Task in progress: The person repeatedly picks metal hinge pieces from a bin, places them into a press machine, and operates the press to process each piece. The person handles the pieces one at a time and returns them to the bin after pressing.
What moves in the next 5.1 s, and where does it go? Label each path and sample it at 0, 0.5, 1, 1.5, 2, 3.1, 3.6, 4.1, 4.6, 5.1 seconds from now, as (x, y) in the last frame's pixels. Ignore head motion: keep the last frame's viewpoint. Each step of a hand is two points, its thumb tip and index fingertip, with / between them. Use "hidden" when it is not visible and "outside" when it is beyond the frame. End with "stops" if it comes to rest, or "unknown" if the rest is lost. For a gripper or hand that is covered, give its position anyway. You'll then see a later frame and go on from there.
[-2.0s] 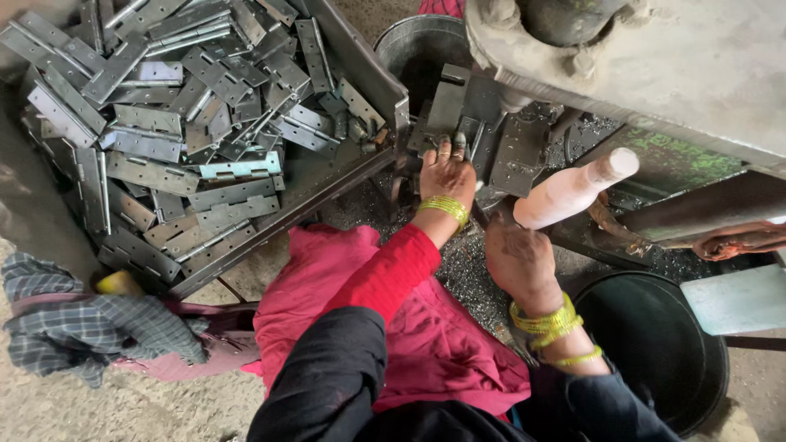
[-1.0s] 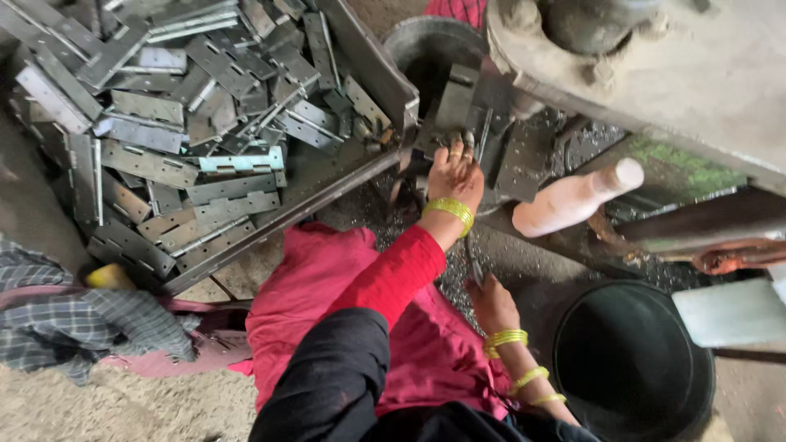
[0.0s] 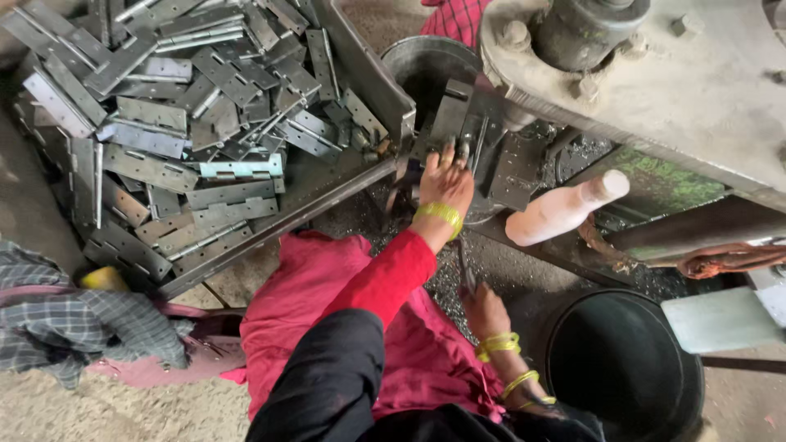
dark steel hinge: (475, 141) (488, 126) (486, 110) (490, 154) (473, 166) (476, 152) (477, 149) (476, 141) (483, 127) (486, 127)
left hand: (460, 178)/(458, 171) (469, 154)/(467, 137) (470, 150)/(471, 130) (493, 181)/(497, 167) (468, 200)/(460, 190) (462, 185)/(461, 176) (461, 183)/(458, 181) (464, 175)/(461, 170) (469, 158)/(467, 157) (462, 153)/(456, 146)
right hand: (462, 286)/(477, 292) (465, 289)/(480, 292) (468, 285)/(486, 288) (459, 275)/(474, 276) (461, 282)/(481, 281) (466, 278)/(483, 277) (462, 289)/(478, 289) (458, 293)/(465, 291) (461, 287)/(475, 289) (460, 290)/(475, 292)

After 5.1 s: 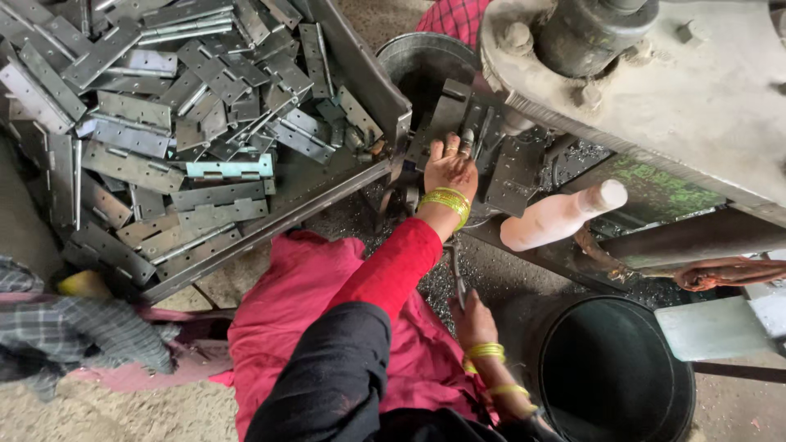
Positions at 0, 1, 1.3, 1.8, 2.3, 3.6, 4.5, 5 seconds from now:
metal press lever handle: (458, 275) (466, 261) (471, 259) (460, 262) (464, 274) (460, 277) (457, 278) (461, 264)
grey steel hinge: hidden hidden (282, 70) (417, 168) (465, 180) (479, 136) (487, 112) (458, 196)
left hand: (456, 159)/(449, 152) (444, 175)/(449, 153) (308, 77)/(295, 69) (394, 151)/(389, 130) (459, 208)/(454, 200) (466, 168)/(464, 166) (472, 139)/(469, 128) (438, 217)/(444, 206)
right hand: (452, 298)/(466, 299) (461, 287)/(474, 289) (462, 283)/(477, 285) (451, 286)/(472, 284) (451, 287)/(472, 284) (454, 297)/(465, 289) (451, 296)/(465, 290) (451, 287)/(467, 287)

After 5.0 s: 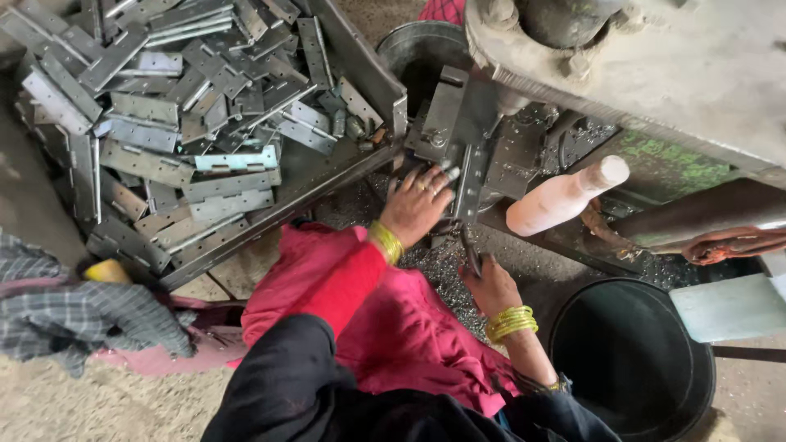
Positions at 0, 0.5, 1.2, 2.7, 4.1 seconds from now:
metal press lever handle: (470, 248) (471, 252) (466, 268) (486, 247) (476, 251)
grey steel hinge: (464, 179) (473, 161) (472, 154) hidden hidden
dark steel hinge: (273, 106) (273, 106) (273, 106) (273, 106) (473, 141)
left hand: (445, 200)/(451, 189) (474, 181)/(463, 181) (459, 181)/(457, 184) (416, 156)/(413, 148) (467, 158)/(464, 154)
right hand: (461, 270)/(478, 271) (462, 273)/(480, 272) (463, 284)/(479, 283) (478, 273)/(498, 280) (468, 271)/(480, 265)

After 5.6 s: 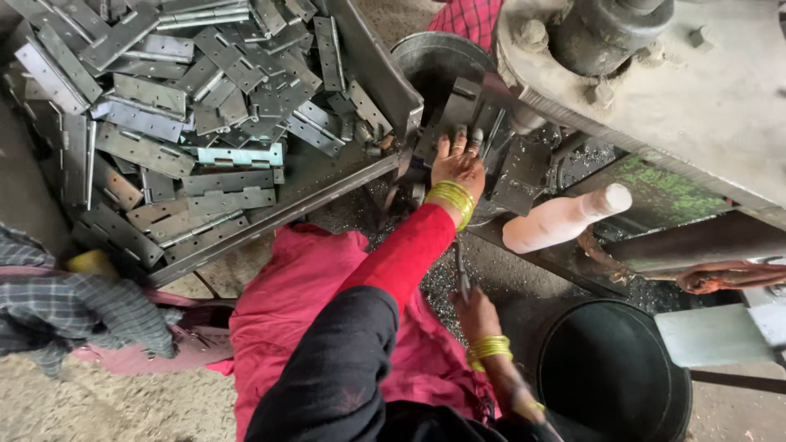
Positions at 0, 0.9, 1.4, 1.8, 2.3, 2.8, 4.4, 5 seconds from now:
metal press lever handle: (462, 270) (470, 259) (469, 260) (460, 272) (460, 271) (459, 277) (466, 252) (466, 262)
dark steel hinge: (488, 133) (496, 179) (474, 171) (482, 153) (480, 141) (487, 133) hidden hidden
dark steel hinge: hidden hidden hidden hidden hidden hidden (248, 64) (477, 173)
left hand: (473, 169)/(474, 155) (473, 195)/(489, 180) (464, 199)/(459, 193) (466, 188)/(464, 183) (467, 176)/(464, 173) (468, 164)/(466, 155) (298, 98)/(304, 96) (472, 195)/(459, 162)
right hand: (454, 292)/(466, 296) (459, 276)/(471, 282) (459, 276)/(477, 281) (449, 293)/(461, 297) (451, 290)/(466, 291) (451, 294)/(463, 296) (460, 272)/(475, 272) (459, 279)/(476, 283)

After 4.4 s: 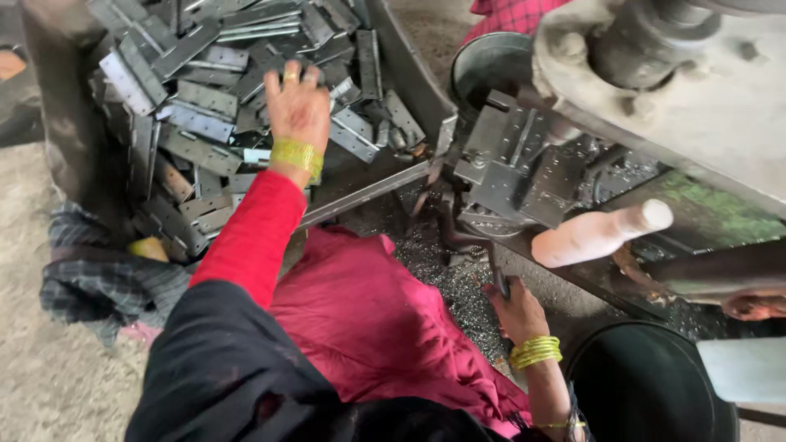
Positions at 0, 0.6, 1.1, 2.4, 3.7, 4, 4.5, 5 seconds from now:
metal press lever handle: (495, 266) (494, 277) (496, 280) (484, 282) (481, 286) (489, 278) (498, 284) (492, 276)
dark steel hinge: (298, 76) (511, 189) (514, 174) (512, 162) (528, 132) (518, 146) (487, 190) (513, 177)
left hand: (341, 109)/(347, 107) (504, 211)/(494, 176) (499, 195)/(503, 184) (479, 168)/(485, 171) (509, 167)/(511, 145) (500, 190)/(508, 160) (537, 191)/(534, 182) (500, 199)/(498, 191)
right hand: (488, 286)/(503, 288) (486, 293)/(503, 299) (483, 300)/(499, 299) (476, 303)/(486, 307) (477, 311)/(486, 312) (486, 299)/(497, 302) (484, 290)/(498, 286) (482, 299)/(494, 295)

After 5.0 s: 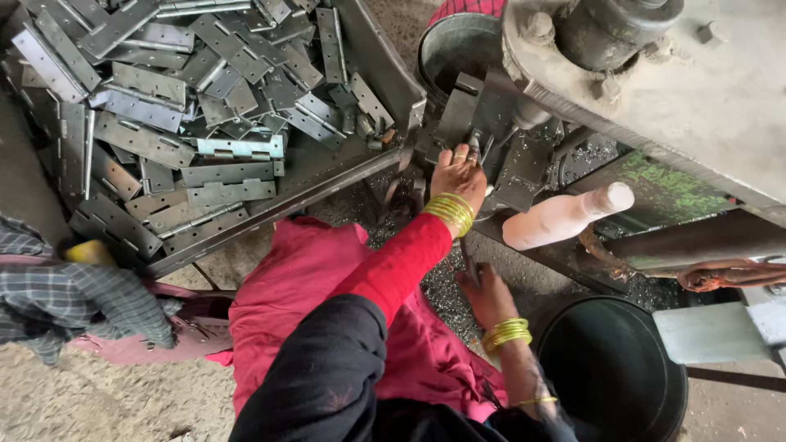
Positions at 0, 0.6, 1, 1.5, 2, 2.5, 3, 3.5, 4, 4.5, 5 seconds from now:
metal press lever handle: (468, 258) (461, 267) (461, 264) (456, 272) (468, 251) (462, 254) (478, 272) (488, 244) (470, 256) (477, 258) (466, 271)
dark steel hinge: (485, 157) (489, 136) (495, 116) (493, 104) hidden hidden hidden hidden hidden hidden hidden
bluish steel hinge: (314, 119) (314, 119) (314, 119) (314, 119) (313, 101) (317, 115) (492, 245) (469, 185) (480, 161) (496, 120) (496, 131)
left hand: (473, 180)/(471, 172) (476, 168)/(474, 163) (482, 154)/(481, 144) (475, 140)/(472, 128) (317, 121)/(317, 103) (308, 106)/(312, 106) (481, 253)/(481, 217) (474, 214)/(480, 195) (467, 190)/(464, 191) (472, 173)/(469, 173) (478, 169)/(477, 155)
right hand: (459, 281)/(471, 276) (454, 287)/(464, 288) (456, 283)/(467, 284) (446, 285)/(460, 283) (461, 274)/(474, 280) (458, 273)/(471, 269) (474, 281)/(476, 267) (475, 262)/(499, 239) (460, 276)/(474, 263) (466, 282)/(478, 287) (459, 288)/(469, 295)

